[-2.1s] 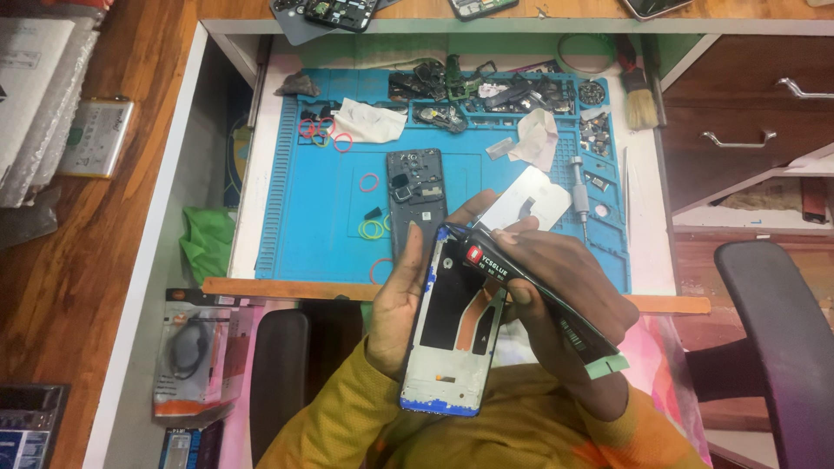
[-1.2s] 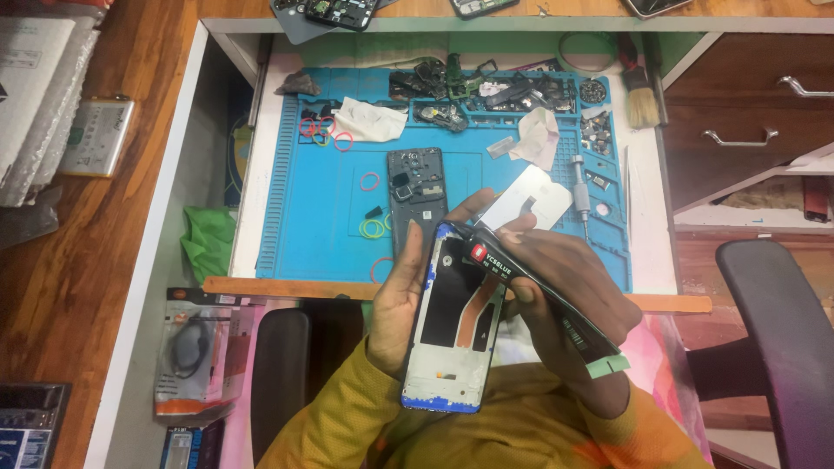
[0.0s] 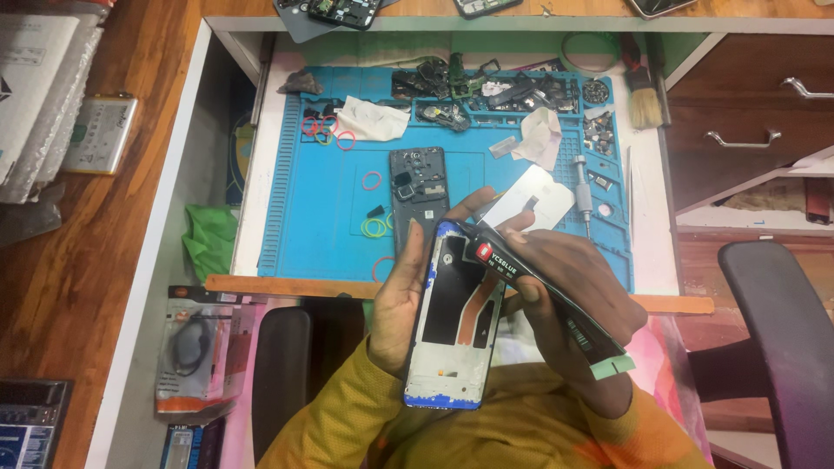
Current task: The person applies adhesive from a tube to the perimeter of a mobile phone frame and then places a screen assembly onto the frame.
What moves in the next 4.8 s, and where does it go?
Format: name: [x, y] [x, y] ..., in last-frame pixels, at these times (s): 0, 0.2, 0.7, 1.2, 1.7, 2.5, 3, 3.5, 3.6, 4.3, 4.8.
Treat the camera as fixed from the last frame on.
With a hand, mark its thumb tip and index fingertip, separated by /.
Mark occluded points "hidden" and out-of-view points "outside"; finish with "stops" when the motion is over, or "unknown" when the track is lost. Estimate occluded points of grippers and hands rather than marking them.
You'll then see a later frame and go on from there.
black glue tube: [547, 300] [550, 300] [547, 301] [549, 302] [552, 303] [549, 303] [551, 303] [558, 301] [555, 301] [554, 301] [566, 299]
right hand: [516, 270]/[523, 237] [523, 269]/[526, 237] [516, 274]/[521, 239] [517, 275]/[523, 241] [517, 277]/[523, 241] [520, 273]/[524, 237] [526, 274]/[529, 242] [533, 271]/[533, 240] [528, 272]/[529, 239] [531, 270]/[531, 238] [544, 265]/[540, 235]

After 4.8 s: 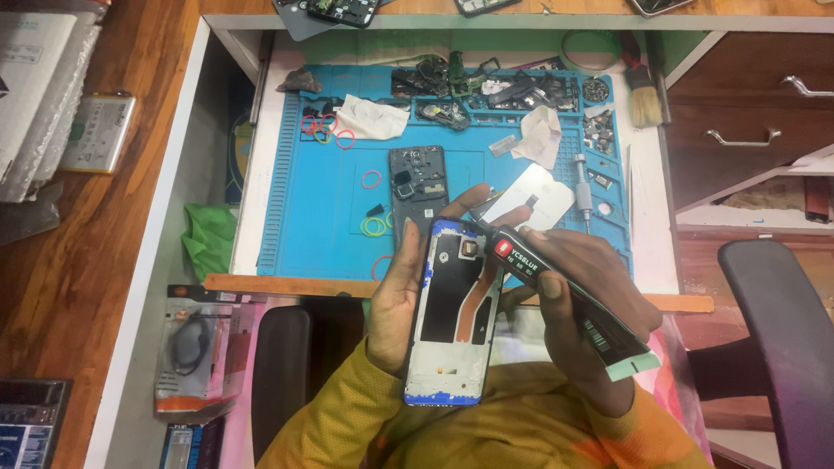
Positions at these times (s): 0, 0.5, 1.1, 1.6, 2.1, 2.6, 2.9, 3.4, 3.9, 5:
blue-edged phone frame: [453, 313] [454, 311] [482, 342] [438, 318] [408, 295] [435, 299] [439, 310] [457, 334] [454, 335] [450, 329]
black glue tube: [568, 298] [570, 292] [528, 224] [459, 172] stops
small grey cloth scrap: [300, 79] [300, 79] [300, 79] [300, 79] [300, 79] [298, 59] [402, 142] [497, 171] [490, 199] [521, 83]
left hand: [402, 217]/[485, 188] [403, 216]/[485, 188] [459, 332]/[520, 205] [374, 299]/[481, 177] [304, 283]/[431, 168] [351, 319]/[491, 206] [409, 314]/[507, 199] [408, 321]/[527, 221] [413, 313]/[524, 222] [401, 292]/[515, 208]
right hand: [545, 264]/[541, 233] [545, 267]/[537, 237] [569, 243]/[532, 256] [638, 196]/[555, 188] [351, 68]/[344, 40] [304, 73]/[304, 71] [406, 136]/[405, 133] [517, 156]/[494, 161] [518, 195]/[501, 184] [523, 98]/[524, 103]

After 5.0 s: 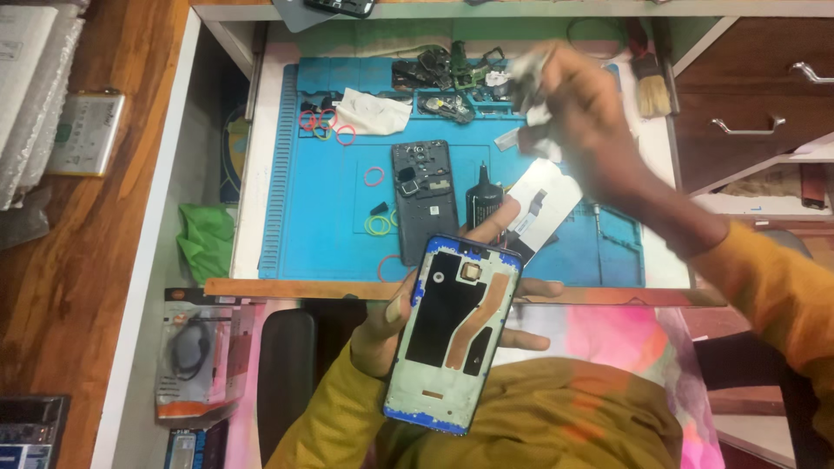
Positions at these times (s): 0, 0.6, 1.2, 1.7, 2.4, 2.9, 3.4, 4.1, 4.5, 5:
blue-edged phone frame: [452, 335] [455, 333] [461, 309] [409, 284] [385, 284] [391, 285] [408, 287] [396, 283] [403, 281] [406, 282]
black glue tube: [485, 211] [485, 211] [485, 211] [444, 192] hidden hidden [376, 189] stops
phone screen assembly: [532, 212] [532, 212] [532, 212] [532, 212] [532, 212] [532, 212] [547, 229] [643, 180] [663, 155] [637, 171]
small grey cloth scrap: [528, 81] [471, 162] [336, 134] stops
left hand: [402, 300]/[517, 208] [397, 301]/[516, 213] [367, 249]/[488, 199] [310, 216]/[428, 163] [281, 236]/[355, 157] [300, 246]/[362, 152] [328, 239]/[398, 160] [302, 221]/[381, 157] [313, 219]/[386, 156] [328, 216]/[393, 161]
right hand: [525, 94]/[526, 100] [480, 159]/[479, 150] [399, 111]/[389, 103] [467, 189]/[449, 197] [406, 217]/[411, 205] [500, 200]/[522, 191] [571, 230]/[528, 169] [645, 158]/[627, 118] [612, 147]/[623, 79] [631, 146]/[606, 139]

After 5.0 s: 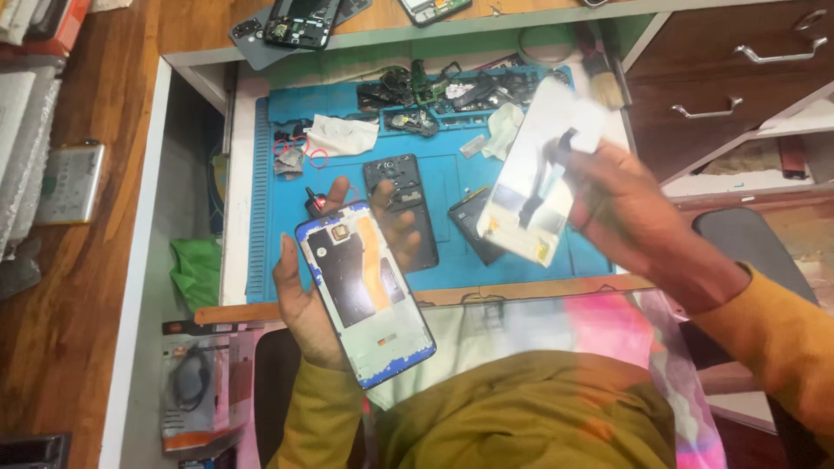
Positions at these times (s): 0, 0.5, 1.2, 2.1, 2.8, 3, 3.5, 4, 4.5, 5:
blue-edged phone frame: [365, 294] [356, 282] [359, 276] [361, 277] [401, 281] [410, 285] [433, 297] stops
phone screen assembly: [542, 172] [458, 326] [442, 281] [440, 296] [459, 288] [457, 290] [451, 294] [458, 298] stops
left hand: [280, 239]/[342, 180] [251, 247]/[315, 197] [277, 245]/[325, 195] [286, 275]/[303, 185] [374, 288]/[352, 191] [393, 296]/[363, 199] [443, 313]/[402, 212] [451, 308]/[410, 220] [439, 299]/[407, 221] [438, 297]/[404, 222]
right hand: [570, 143]/[550, 137] [551, 259]/[453, 255] [483, 337]/[488, 187] [463, 354]/[455, 218] [475, 343]/[464, 215] [482, 350]/[462, 239] [476, 361]/[450, 250] [479, 354]/[456, 254] stops

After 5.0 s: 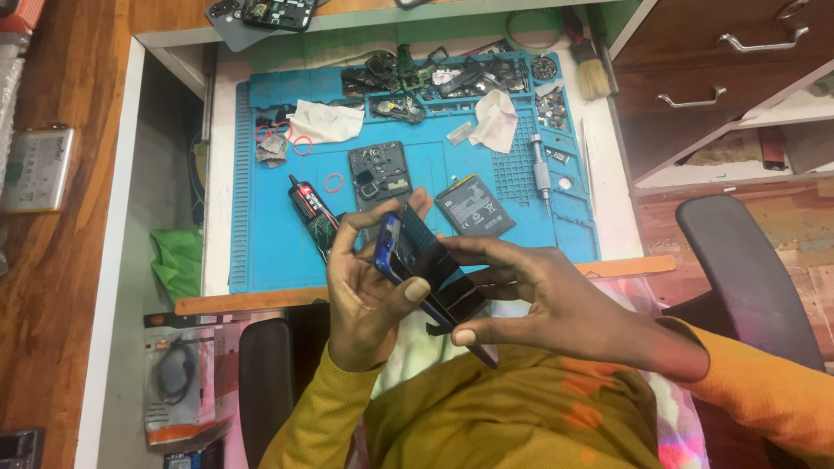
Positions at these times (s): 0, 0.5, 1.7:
blue-edged phone frame: [427, 287] [426, 287] [456, 258]
phone screen assembly: [446, 276] [443, 277] [457, 252]
right hand: [464, 341]/[441, 243] [462, 344]/[441, 243] [471, 312]/[466, 212]

